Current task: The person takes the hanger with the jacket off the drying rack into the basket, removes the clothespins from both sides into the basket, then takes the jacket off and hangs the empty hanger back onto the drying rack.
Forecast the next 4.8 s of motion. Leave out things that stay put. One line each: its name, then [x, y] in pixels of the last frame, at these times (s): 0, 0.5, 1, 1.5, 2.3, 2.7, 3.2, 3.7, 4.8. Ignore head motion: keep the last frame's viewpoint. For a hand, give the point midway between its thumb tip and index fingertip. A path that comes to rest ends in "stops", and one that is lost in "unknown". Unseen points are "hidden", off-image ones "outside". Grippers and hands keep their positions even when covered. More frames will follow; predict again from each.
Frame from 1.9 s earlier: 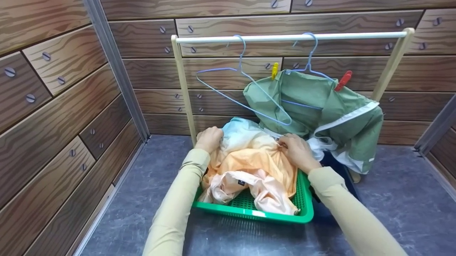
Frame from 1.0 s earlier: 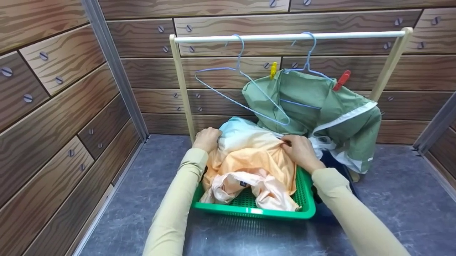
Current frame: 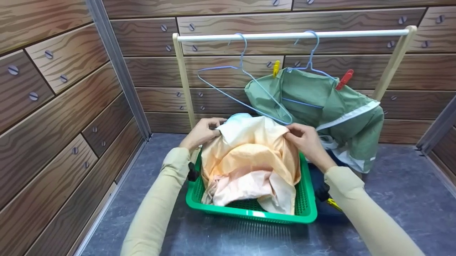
turquoise and peach jacket: [251, 160] [251, 168] [249, 173] [250, 175] [249, 173] [250, 173] [249, 172] stops
left hand: [226, 137] [230, 147] [225, 172] [220, 176] [234, 142] [236, 151] [227, 147] [225, 146] [229, 142]
right hand: [287, 135] [290, 149] [290, 173] [291, 183] [284, 151] [278, 150] [283, 146] [290, 146] [289, 168]

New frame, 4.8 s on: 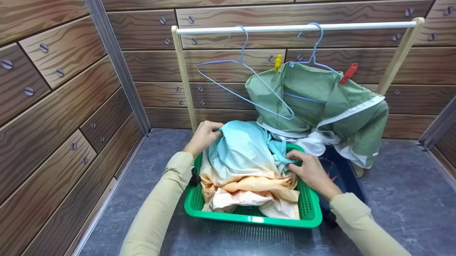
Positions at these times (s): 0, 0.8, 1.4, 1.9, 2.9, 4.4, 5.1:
left hand: [229, 137] [222, 166] [227, 135] [230, 149] [221, 138] [216, 163] [212, 159]
right hand: [290, 164] [291, 165] [288, 165] [275, 145] [278, 142] [299, 169] [309, 166]

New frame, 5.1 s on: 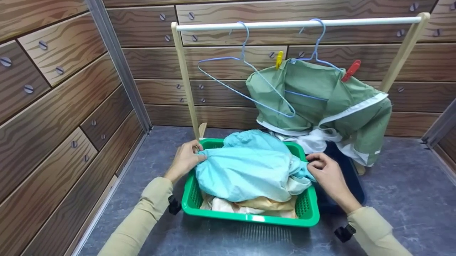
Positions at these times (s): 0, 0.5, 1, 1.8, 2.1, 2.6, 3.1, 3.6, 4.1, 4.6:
turquoise and peach jacket: [252, 173] [250, 172] [250, 173] [252, 174] [252, 173] [252, 170] [249, 181] [249, 184] [249, 179] [250, 177]
left hand: [212, 157] [212, 154] [211, 143] [240, 146] [238, 144] [237, 137] [234, 156] [229, 159] [216, 154] [205, 158]
right hand: [311, 164] [303, 158] [306, 151] [274, 146] [275, 144] [281, 138] [291, 152] [285, 161] [296, 160] [307, 163]

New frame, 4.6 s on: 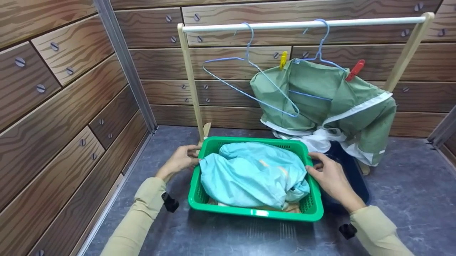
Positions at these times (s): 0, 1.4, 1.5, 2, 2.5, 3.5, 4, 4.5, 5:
green jacket with white trim: [326, 105] [326, 105] [326, 105] [326, 105] [326, 105] [324, 104] [330, 95] [341, 107] [340, 112]
blue wire hanger: [318, 58] [318, 58] [318, 58] [318, 58] [318, 58] [318, 59] [329, 46] [350, 58] [352, 66]
red clothespin: [355, 70] [355, 70] [355, 70] [355, 70] [355, 70] [355, 70] [369, 58] [394, 73] [395, 85]
yellow clothespin: [283, 60] [283, 60] [283, 60] [283, 60] [283, 60] [283, 60] [290, 48] [304, 58] [306, 64]
left hand: [209, 157] [202, 135] [200, 126] [201, 107] [202, 106] [201, 106] [202, 105] [204, 94] [286, 78]
right hand: [311, 163] [321, 152] [323, 153] [326, 163] [342, 150] [363, 88] [377, 77] [397, 90] [396, 102]

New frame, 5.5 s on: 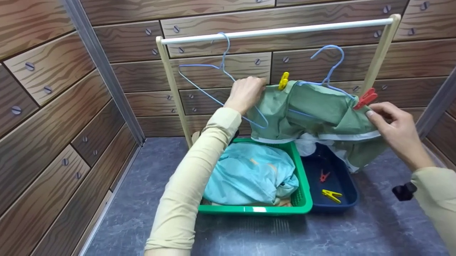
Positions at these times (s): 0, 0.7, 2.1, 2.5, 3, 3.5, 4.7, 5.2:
green jacket with white trim: [317, 118] [324, 138] [274, 146] [273, 145] [265, 143] [257, 148] [254, 154] [255, 155]
blue wire hanger: [326, 83] [346, 115] [264, 134] [261, 126] [254, 124] [250, 131] [241, 144] [243, 143]
red clothespin: [366, 99] [381, 131] [303, 141] [301, 135] [294, 139] [288, 146] [282, 150] [284, 149]
yellow clothespin: [284, 81] [305, 113] [225, 137] [222, 130] [214, 122] [207, 129] [201, 150] [204, 149]
left hand: [270, 93] [286, 125] [217, 150] [215, 145] [205, 134] [196, 141] [195, 162] [197, 162]
right hand: [369, 115] [379, 144] [319, 154] [320, 151] [311, 157] [306, 164] [305, 162] [295, 154]

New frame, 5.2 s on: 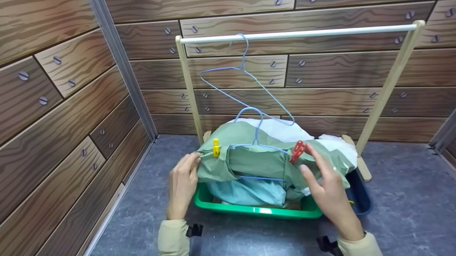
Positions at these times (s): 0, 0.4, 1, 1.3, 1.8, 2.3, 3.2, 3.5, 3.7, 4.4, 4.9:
green jacket with white trim: [266, 156] [267, 157] [268, 157] [268, 157] [267, 154] [267, 152] [267, 153] [267, 154] [267, 153] [277, 150] [277, 153]
red clothespin: [297, 151] [304, 158] [307, 162] [312, 158] [338, 160] [360, 183] [339, 193] stops
right hand: [308, 158] [309, 160] [316, 166] [324, 162] [353, 164] [365, 180] [373, 169] [353, 170] [320, 171] [227, 146] [222, 149]

